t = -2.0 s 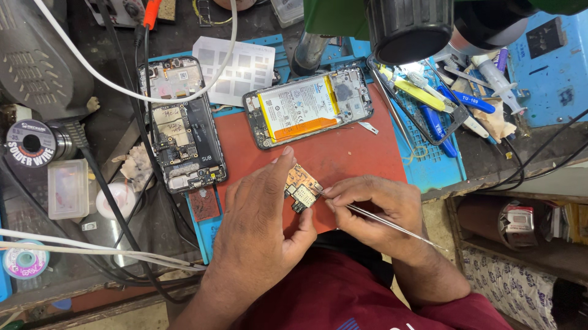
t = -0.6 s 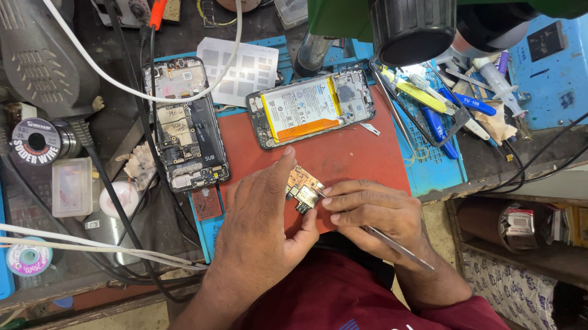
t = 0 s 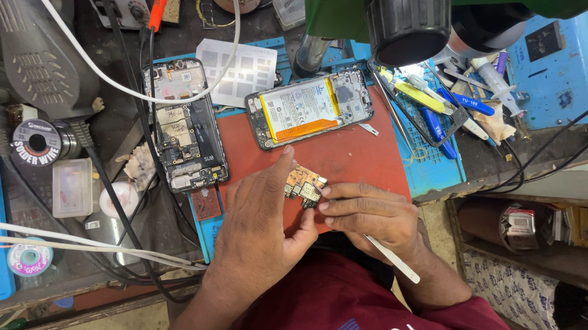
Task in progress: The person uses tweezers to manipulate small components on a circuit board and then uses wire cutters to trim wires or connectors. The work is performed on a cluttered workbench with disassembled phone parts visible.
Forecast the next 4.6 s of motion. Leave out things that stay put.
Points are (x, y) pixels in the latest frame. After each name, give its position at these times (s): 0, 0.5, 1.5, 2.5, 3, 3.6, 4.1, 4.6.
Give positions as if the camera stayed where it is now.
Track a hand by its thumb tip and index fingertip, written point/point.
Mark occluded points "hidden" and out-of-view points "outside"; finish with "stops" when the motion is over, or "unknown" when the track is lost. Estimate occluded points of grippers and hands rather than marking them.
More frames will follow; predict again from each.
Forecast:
small copper-colored circuit board: (305, 186) (307, 187) (310, 193) (315, 193) (314, 193) (305, 197) (305, 197) (307, 190)
straight metal tweezers: (375, 243) (374, 243) (403, 215) (398, 209) (409, 211) (418, 288) (437, 240) (398, 201)
left hand: (311, 216)/(288, 152) (311, 215)/(293, 150) (307, 214)/(292, 149) (313, 216)/(295, 152) (309, 219)/(294, 152) (344, 290)/(339, 281) (310, 272)/(296, 265) (312, 219)/(285, 166)
right hand: (328, 223)/(332, 221) (329, 219)/(332, 219) (359, 198)/(373, 184) (376, 181)/(384, 174) (375, 186)/(386, 176) (362, 294)/(365, 278) (389, 231)/(396, 228) (341, 190)/(346, 176)

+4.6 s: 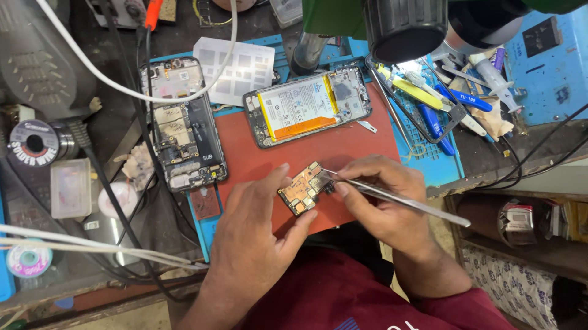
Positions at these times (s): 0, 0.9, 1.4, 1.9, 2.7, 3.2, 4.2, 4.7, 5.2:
straight metal tweezers: (397, 198) (379, 212) (379, 211) (380, 211) (382, 210) (379, 211) (425, 212) (425, 208) (462, 226)
left hand: (311, 217)/(284, 164) (314, 218)/(288, 167) (315, 219)/(289, 168) (314, 218)/(289, 168) (313, 217)/(289, 169) (312, 218)/(290, 168) (297, 215)/(286, 171) (286, 210)/(285, 170) (284, 206)/(284, 163)
right hand: (340, 187)/(345, 174) (325, 190)/(332, 176) (324, 189)/(331, 175) (325, 189)/(332, 175) (327, 190)/(334, 176) (325, 192)/(332, 176) (364, 186)/(364, 178) (363, 181)/(364, 174) (407, 187)/(398, 193)

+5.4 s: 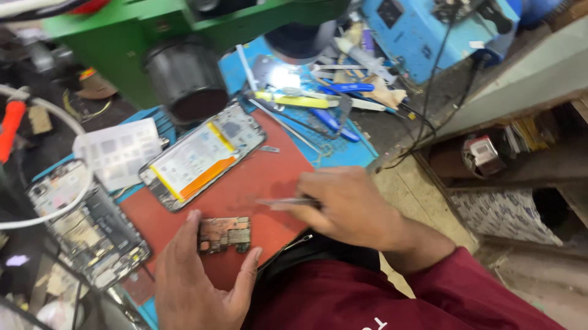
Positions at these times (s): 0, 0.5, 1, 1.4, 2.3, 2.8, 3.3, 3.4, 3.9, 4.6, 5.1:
small copper-colored circuit board: (224, 235) (228, 234) (232, 234) (216, 239) (206, 256) (192, 256) (190, 255) (190, 259) (194, 271) (203, 257) (200, 258)
straight metal tweezers: (294, 202) (260, 189) stops
blue-handled wire cutters: (331, 101) (331, 101) (334, 100) (349, 100) (373, 77) (439, 79) (349, 321) (332, 323) (360, 329) (268, 234) (244, 235)
left hand: (251, 253)/(191, 213) (246, 252)/(198, 210) (250, 250)/(212, 207) (228, 255)/(186, 213) (219, 261)/(196, 231) (196, 257)/(179, 239) (202, 272)/(178, 234) (201, 283)/(178, 237) (147, 288)/(172, 238) (172, 289)/(195, 220) (177, 290)/(190, 221)
right hand: (285, 209)/(308, 197) (357, 99)/(344, 85) (352, 97)/(339, 76) (365, 99)/(363, 74) (387, 94)/(396, 93) (447, 104)/(467, 96) (367, 321)/(348, 324) outside outside (264, 254)/(240, 215) (243, 257)/(215, 215)

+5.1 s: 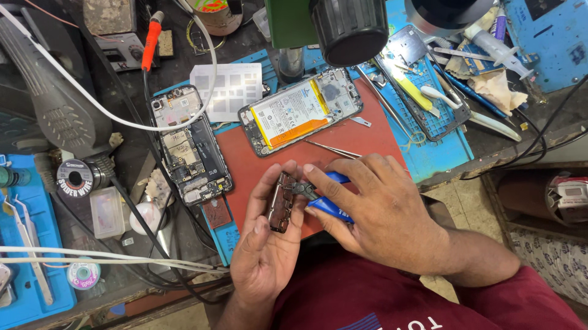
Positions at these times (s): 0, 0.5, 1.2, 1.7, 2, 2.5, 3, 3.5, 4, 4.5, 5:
small copper-colored circuit board: (280, 203) (285, 202) (285, 203) (287, 203) (290, 205) (296, 204) (296, 213) (291, 217) (281, 204) (286, 206) (289, 206)
blue-handled wire cutters: (322, 195) (323, 195) (322, 192) (325, 190) (328, 189) (337, 186) (348, 197) (363, 211) (362, 203) (343, 202) (336, 197)
left hand: (259, 223)/(275, 168) (269, 221)/(277, 168) (271, 221)/(277, 169) (275, 220)/(280, 169) (277, 220)/(284, 170) (274, 215)/(294, 169) (274, 223)/(309, 179) (313, 223)/(313, 195) (296, 214)/(299, 183) (303, 213)/(302, 181) (306, 210)/(300, 180)
right hand: (317, 215)/(307, 167) (316, 212)/(303, 170) (321, 210)/(305, 170) (326, 210)/(309, 168) (332, 209)/(312, 166) (347, 208)/(322, 167) (355, 219)/(333, 178) (358, 231)/(334, 206) (352, 227)/(338, 180) (337, 223)/(323, 181) (332, 217)/(320, 175)

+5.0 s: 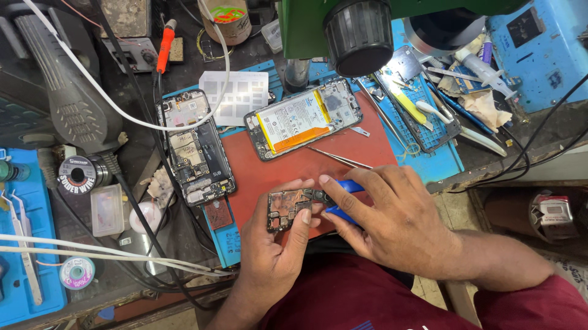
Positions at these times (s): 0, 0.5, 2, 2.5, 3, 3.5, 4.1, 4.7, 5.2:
small copper-colored circuit board: (290, 209) (289, 209) (286, 205) (293, 203) (299, 198) (303, 209) (297, 232) (286, 220) (288, 222)
blue-handled wire cutters: (337, 200) (338, 199) (341, 207) (348, 209) (359, 210) (360, 234) (353, 260) (351, 242) (347, 230)
left hand: (307, 213)/(301, 184) (306, 213)/(301, 185) (301, 216)/(307, 192) (318, 226)/(288, 169) (309, 220)/(305, 183) (313, 255)/(278, 168) (312, 270)/(294, 194) (311, 258)/(265, 175) (315, 257)/(278, 184)
right hand: (332, 220)/(322, 179) (334, 217)/(322, 181) (336, 225)/(324, 185) (344, 228)/(333, 192) (353, 224)/(341, 207) (362, 226)/(342, 241) (353, 235)/(332, 267) (344, 261)/(330, 213) (339, 250)/(326, 207)

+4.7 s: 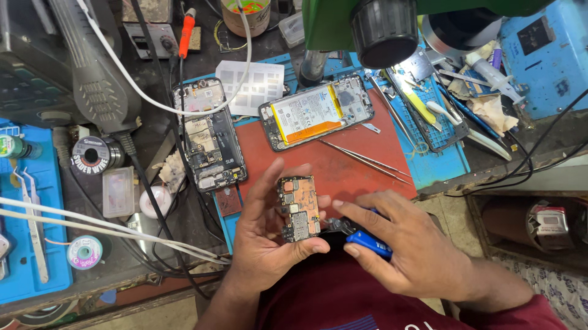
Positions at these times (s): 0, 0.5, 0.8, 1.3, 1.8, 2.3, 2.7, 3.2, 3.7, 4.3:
small copper-colored circuit board: (299, 208) (300, 210) (304, 209) (304, 201) (302, 198) (305, 200) (308, 205) (309, 207) (318, 213) (335, 216)
blue-handled wire cutters: (360, 233) (357, 220) (355, 217) (355, 216) (357, 219) (365, 225) (357, 234) (356, 234) (362, 242) (369, 247)
left hand: (321, 246)/(280, 163) (325, 246)/(291, 173) (326, 245)/(296, 174) (311, 220)/(297, 175) (307, 215)/(297, 175) (309, 216)/(300, 177) (313, 217)/(301, 178) (314, 217)/(300, 184) (320, 223)/(309, 185) (333, 226)/(321, 188)
right hand: (352, 252)/(341, 204) (348, 241)/(338, 197) (349, 237)/(336, 198) (347, 235)/(334, 199) (346, 235)/(338, 199) (355, 234)/(344, 206) (372, 226)/(338, 235) (373, 224)/(339, 233) (376, 225)/(348, 249) (380, 225)/(365, 257)

